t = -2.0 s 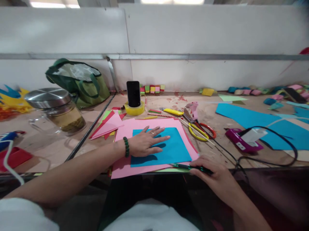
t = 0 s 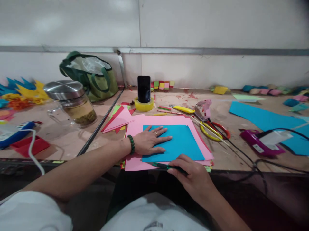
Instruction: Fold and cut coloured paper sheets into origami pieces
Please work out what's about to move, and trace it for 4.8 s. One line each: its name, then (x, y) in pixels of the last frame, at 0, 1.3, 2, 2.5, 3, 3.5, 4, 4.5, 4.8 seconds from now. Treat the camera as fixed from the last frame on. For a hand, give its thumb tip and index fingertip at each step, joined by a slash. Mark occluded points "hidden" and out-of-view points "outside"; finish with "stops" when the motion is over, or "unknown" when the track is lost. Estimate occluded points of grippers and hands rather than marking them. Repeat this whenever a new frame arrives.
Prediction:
green craft knife: (163, 166) (214, 140) stops
blue paper sheet: (172, 143) (172, 143) (172, 143) (172, 143) (163, 144) (165, 134) (170, 143) (150, 130) (165, 139)
blue paper sheet: hidden hidden hidden hidden hidden (142, 130) (142, 130) (187, 149) (184, 153)
right hand: (171, 166)/(169, 167) (199, 139)/(197, 138) (195, 140)/(194, 142) (178, 176)/(180, 146) (178, 171)/(169, 152) (184, 150)/(175, 151) (183, 138)/(183, 137) (214, 161)/(208, 158) (187, 160)/(179, 164)

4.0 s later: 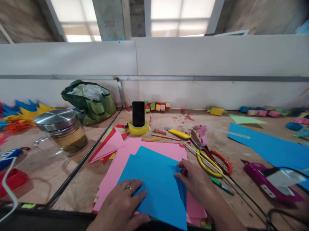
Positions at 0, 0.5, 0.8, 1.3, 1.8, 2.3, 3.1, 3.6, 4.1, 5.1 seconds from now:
blue paper sheet: (158, 182) (115, 196) (141, 202) (154, 180) (146, 178) (138, 188) (153, 175) (144, 166) (140, 168) (146, 165)
blue paper sheet: (129, 168) (170, 204) stops
left hand: (145, 216)/(147, 192) (113, 190)/(120, 173) (132, 212)/(141, 188) (145, 205)/(150, 209) (147, 184)/(137, 191) (138, 180)/(130, 148) (151, 194)/(148, 202) (143, 194)/(144, 178) (142, 190)/(133, 201) (156, 161)/(148, 162)
right hand: (176, 171)/(176, 169) (205, 223)/(197, 219) (175, 213)/(165, 219) (173, 201)/(164, 193) (164, 193)/(162, 167) (172, 168)/(170, 154) (175, 179)/(175, 184) (158, 174)/(162, 167) (156, 171)/(157, 160) (161, 164)/(171, 166)

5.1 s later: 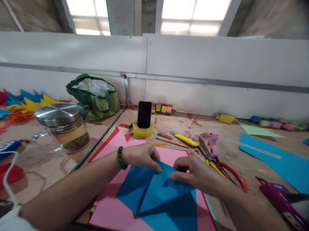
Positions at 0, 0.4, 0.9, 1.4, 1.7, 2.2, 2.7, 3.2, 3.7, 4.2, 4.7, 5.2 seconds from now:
blue paper sheet: (159, 186) (160, 186) (158, 187) (165, 162) (165, 164) (165, 165) (164, 167) (163, 171) (164, 176) (162, 171) (159, 166) (160, 163)
left hand: (164, 173)/(155, 172) (162, 173)/(159, 172) (163, 168)/(158, 172) (166, 145)/(165, 152) (167, 151)/(162, 156) (166, 153)/(159, 156) (167, 154)/(158, 156) (166, 154)/(159, 156) (166, 154)/(162, 156) (164, 154)/(160, 156) (161, 146)/(157, 148) (161, 144)/(157, 147)
right hand: (169, 177)/(179, 179) (171, 172)/(183, 180) (171, 170)/(179, 180) (189, 141)/(184, 143) (189, 142)/(188, 143) (191, 141)/(193, 147) (194, 139)/(197, 144) (196, 138)/(198, 142) (196, 137)/(197, 141) (196, 140)/(199, 142) (199, 134)/(189, 139) (174, 148)/(176, 152)

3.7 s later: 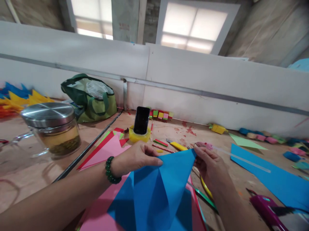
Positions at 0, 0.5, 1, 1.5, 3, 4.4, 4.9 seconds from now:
blue paper sheet: (160, 187) (159, 182) (156, 177) (156, 173) (154, 158) (147, 211) outside
left hand: (164, 164)/(159, 166) (161, 163)/(156, 166) (158, 155)/(153, 157) (159, 153)/(154, 156) (153, 139)/(149, 140) (153, 178)/(148, 175) (148, 207)/(142, 201)
right hand: (193, 148)/(194, 151) (194, 150)/(195, 152) (196, 144)/(186, 149) (171, 157)/(172, 161) (165, 171)/(171, 178) (170, 180)/(175, 183) (182, 194)/(180, 194)

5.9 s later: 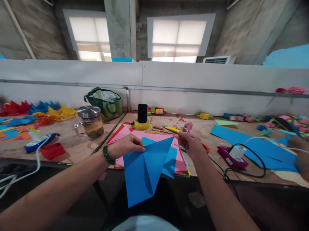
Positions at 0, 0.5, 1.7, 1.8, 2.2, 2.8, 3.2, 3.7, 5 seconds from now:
blue paper sheet: (146, 168) (142, 168) (148, 150) (149, 149) (151, 149) (156, 152) (157, 153) (153, 155) (149, 137)
right hand: (177, 132)/(175, 136) (175, 132)/(174, 135) (156, 147)/(157, 146) (156, 147)/(156, 145) (156, 148)/(157, 147) (167, 141)/(168, 140) (169, 140)/(170, 139) (154, 149)/(155, 141) (156, 132)/(155, 125)

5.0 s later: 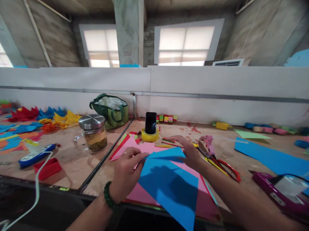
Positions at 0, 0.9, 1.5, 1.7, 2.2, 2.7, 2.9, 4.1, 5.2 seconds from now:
blue paper sheet: (162, 158) (172, 175) (170, 173) (168, 166) (166, 171) stops
left hand: (142, 157)/(149, 154) (160, 172)/(147, 172) (159, 171)/(152, 174) (154, 164)/(148, 167) (154, 169)/(146, 173) (154, 176)/(147, 176) (154, 176)/(146, 176) (155, 176)/(146, 177) (152, 178)/(161, 183)
right hand: (170, 150)/(167, 140) (178, 185)/(185, 193) (181, 182)/(182, 167) (177, 178)/(183, 156) (176, 178)/(180, 162) (177, 179)/(180, 162) (177, 178)/(179, 161) (180, 179)/(181, 162) (182, 179)/(177, 165)

